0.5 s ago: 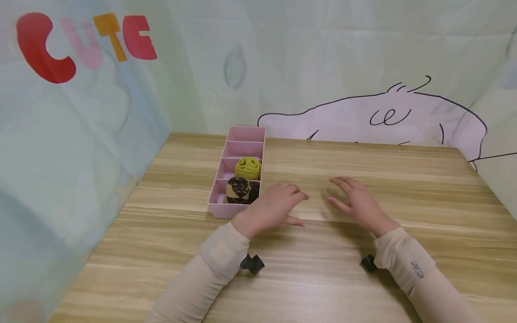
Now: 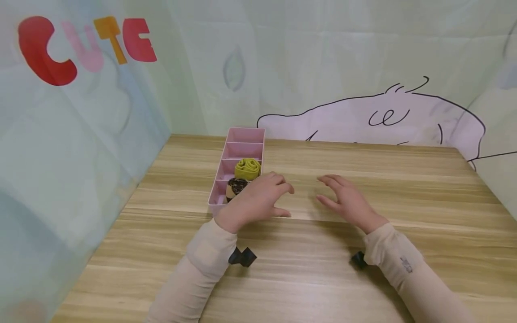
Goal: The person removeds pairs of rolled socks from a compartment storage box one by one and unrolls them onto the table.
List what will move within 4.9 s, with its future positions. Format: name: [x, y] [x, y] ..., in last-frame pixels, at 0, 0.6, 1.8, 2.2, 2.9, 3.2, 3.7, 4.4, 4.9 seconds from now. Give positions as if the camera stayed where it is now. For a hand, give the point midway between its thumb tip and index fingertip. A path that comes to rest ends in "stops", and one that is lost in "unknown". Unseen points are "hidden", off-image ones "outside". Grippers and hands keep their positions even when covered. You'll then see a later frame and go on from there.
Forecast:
brown argyle sock: [236, 188] [236, 188] [236, 188] [239, 195] [240, 194] [240, 193] [247, 190] [262, 190] [284, 192]
left hand: [281, 204] [250, 193] [218, 190] [216, 193] [216, 193] [217, 193] [218, 192] [227, 186] [238, 183]
right hand: [307, 186] [293, 183] [240, 184] [231, 188] [226, 190] [225, 188] [229, 179] [247, 171] [269, 173]

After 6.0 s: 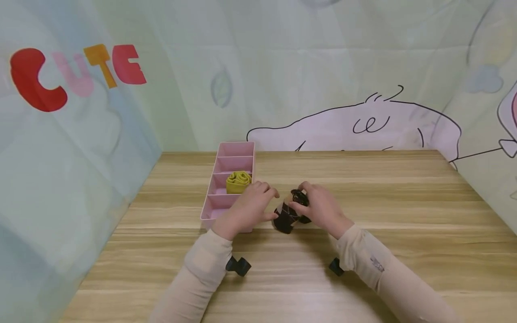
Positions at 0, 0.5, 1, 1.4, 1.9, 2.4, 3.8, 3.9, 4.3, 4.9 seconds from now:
brown argyle sock: [290, 212] [296, 210] [303, 211] [306, 214] [305, 217] [300, 220] [291, 222] stops
left hand: [268, 205] [277, 206] [286, 208] [287, 210] [287, 212] [282, 213] [279, 240] stops
right hand: [284, 197] [292, 195] [300, 198] [300, 204] [296, 202] [291, 215] [286, 214] [285, 213] [284, 206] [283, 202]

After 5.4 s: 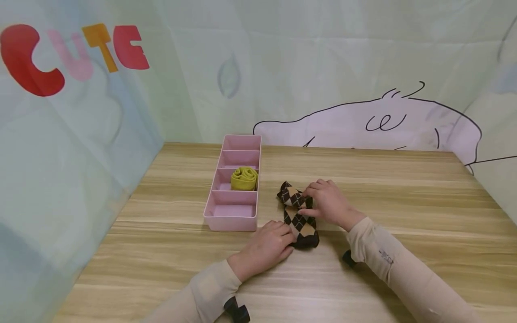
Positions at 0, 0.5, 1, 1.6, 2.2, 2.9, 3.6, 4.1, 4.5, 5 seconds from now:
right hand: [290, 203] [292, 200] [292, 201] [293, 192] [293, 186] [290, 192] [293, 188] [294, 183] [294, 177] [295, 173]

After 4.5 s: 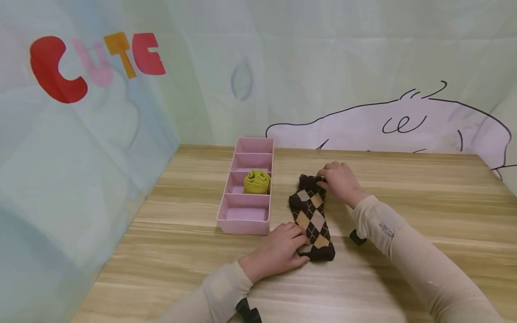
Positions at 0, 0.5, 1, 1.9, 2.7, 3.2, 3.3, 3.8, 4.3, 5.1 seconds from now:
brown argyle sock: [311, 219] [311, 217] [311, 216] [312, 213] [311, 212] [311, 212] [311, 212] [312, 211] [312, 211] [319, 205]
right hand: [307, 180] [308, 176] [307, 178] [309, 174] [310, 170] [309, 164] [310, 163] [310, 172] [310, 171] [318, 164]

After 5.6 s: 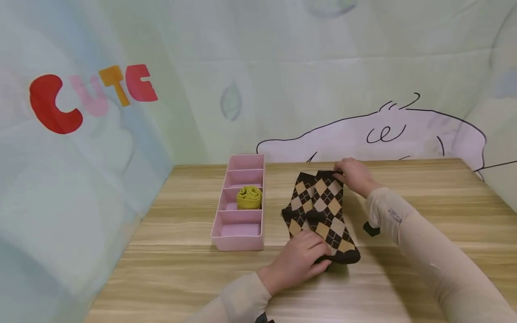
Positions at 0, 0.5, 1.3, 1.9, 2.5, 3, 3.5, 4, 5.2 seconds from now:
brown argyle sock: [330, 217] [341, 224] [336, 229] [337, 240] stops
left hand: [320, 256] [334, 262] [328, 269] [319, 255] [280, 221] [244, 216] [226, 221] stops
right hand: [324, 174] [334, 181] [331, 184] [327, 178] [310, 175] [286, 178] [259, 184] [241, 197] [236, 191]

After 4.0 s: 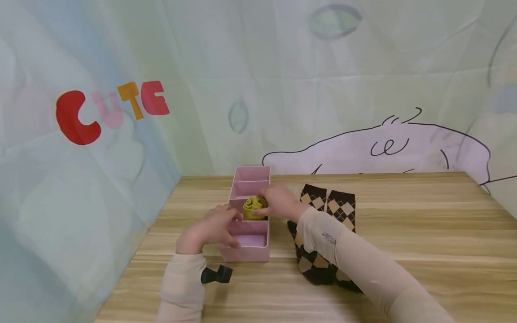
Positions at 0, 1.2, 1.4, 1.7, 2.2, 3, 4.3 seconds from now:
rolled yellow socks: [254, 208] [252, 205] [252, 204] [255, 200] [264, 194] [295, 194] [340, 211]
left hand: [231, 232] [232, 232] [233, 231] [236, 221] [240, 208] [263, 206] [299, 220]
right hand: [247, 206] [242, 200] [243, 197] [246, 192] [255, 186] [285, 186] [331, 203]

